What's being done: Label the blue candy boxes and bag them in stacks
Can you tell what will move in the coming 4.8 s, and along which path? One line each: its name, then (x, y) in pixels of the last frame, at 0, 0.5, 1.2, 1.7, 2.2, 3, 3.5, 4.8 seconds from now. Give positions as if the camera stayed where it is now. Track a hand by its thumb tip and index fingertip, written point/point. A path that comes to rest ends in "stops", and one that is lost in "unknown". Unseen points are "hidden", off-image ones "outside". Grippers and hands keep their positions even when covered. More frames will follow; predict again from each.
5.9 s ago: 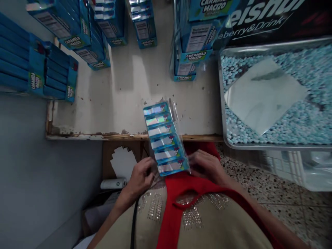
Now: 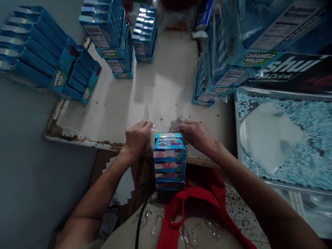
stack of blue candy boxes: (170, 161) (169, 165) (168, 163) (167, 162) (171, 168) (173, 140) (172, 138) (187, 70)
stack of blue candy boxes: (145, 35) (145, 35) (145, 35) (145, 35) (145, 35) (145, 35) (145, 35) (150, 22)
clear plastic bag: (165, 118) (160, 118) (165, 104) (162, 114) (175, 165) (172, 139) (172, 138) (186, 69)
left hand: (148, 128)/(149, 131) (149, 145)/(148, 150) (149, 142)/(150, 144) (153, 161)/(151, 168) unknown
right hand: (181, 130)/(181, 134) (187, 144)/(185, 147) (184, 145)/(182, 142) (187, 160)/(181, 158) (201, 193)/(197, 195) (184, 169)/(184, 152) (184, 167)/(183, 154) (249, 151)/(254, 143)

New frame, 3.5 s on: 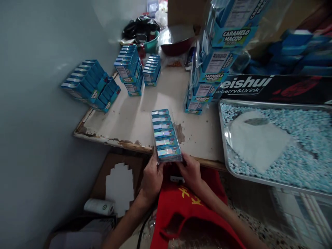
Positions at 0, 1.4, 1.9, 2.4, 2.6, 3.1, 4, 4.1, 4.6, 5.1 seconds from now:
stack of blue candy boxes: (166, 136) (179, 89) stops
stack of blue candy boxes: (152, 71) (155, 63) (157, 96) (159, 148) (159, 161) (160, 160) (158, 156) (157, 155) (161, 155) (168, 159)
clear plastic bag: (166, 136) (179, 88) stops
clear plastic bag: hidden (251, 129) (248, 131) (291, 114) (188, 101) (156, 111) (155, 115) (152, 112) (155, 116) (156, 112)
left hand: (163, 162)/(159, 148) (165, 72)/(157, 79) unknown
right hand: (175, 160)/(175, 149) (236, 150)/(240, 143) (249, 149)/(245, 150) (215, 132)/(215, 130) (178, 122)/(180, 122) (160, 127)/(159, 128) (169, 131)/(168, 133) (167, 132)/(164, 135) (171, 142)/(166, 140) (173, 136)/(172, 137)

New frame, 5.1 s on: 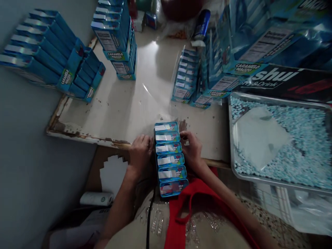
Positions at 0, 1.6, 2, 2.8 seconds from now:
stack of blue candy boxes: (171, 159) (165, 163) (171, 157) (177, 160)
clear plastic bag: (158, 107) (168, 117) (176, 154) (178, 155)
left hand: (150, 140)/(150, 146) (155, 155)/(155, 156) (166, 190)/(170, 188) unknown
right hand: (180, 138)/(178, 138) (184, 154)/(185, 158) (197, 190)/(195, 183) (192, 191)/(191, 165)

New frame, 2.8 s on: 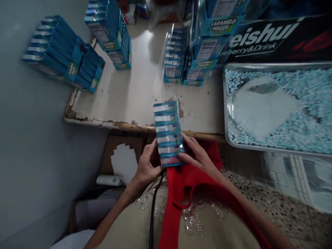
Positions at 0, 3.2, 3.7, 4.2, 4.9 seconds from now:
stack of blue candy boxes: (169, 133) (178, 20) stops
stack of blue candy boxes: (105, 22) hidden hidden hidden (167, 132)
clear plastic bag: (169, 128) (177, 18) stops
clear plastic bag: hidden (256, 98) (255, 100) (249, 102) (171, 89)
right hand: (178, 154)/(178, 132) (246, 121)/(253, 114) (245, 117)/(238, 120) (265, 107)/(266, 113) (171, 101)/(169, 103)

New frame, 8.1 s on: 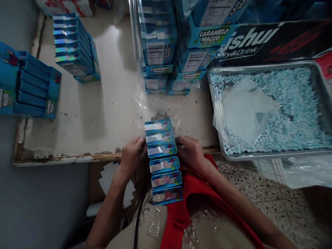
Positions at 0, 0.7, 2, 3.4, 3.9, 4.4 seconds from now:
stack of blue candy boxes: (163, 162) (166, 159) (164, 152) outside stops
stack of blue candy boxes: (77, 48) (77, 48) (77, 48) (65, 44) (110, 102) (154, 160)
clear plastic bag: (160, 121) (168, 155) (164, 150) outside stops
clear plastic bag: hidden hidden hidden (249, 108) (247, 112) (242, 112)
left hand: (145, 145)/(145, 148) (166, 200)/(157, 189) (155, 177)/(152, 154) (98, 68)/(48, 62) unknown
right hand: (175, 144)/(177, 150) (191, 186)/(192, 177) (181, 175)/(183, 159) (248, 142)/(253, 134) (224, 132)/(220, 122) (223, 131)/(218, 131)

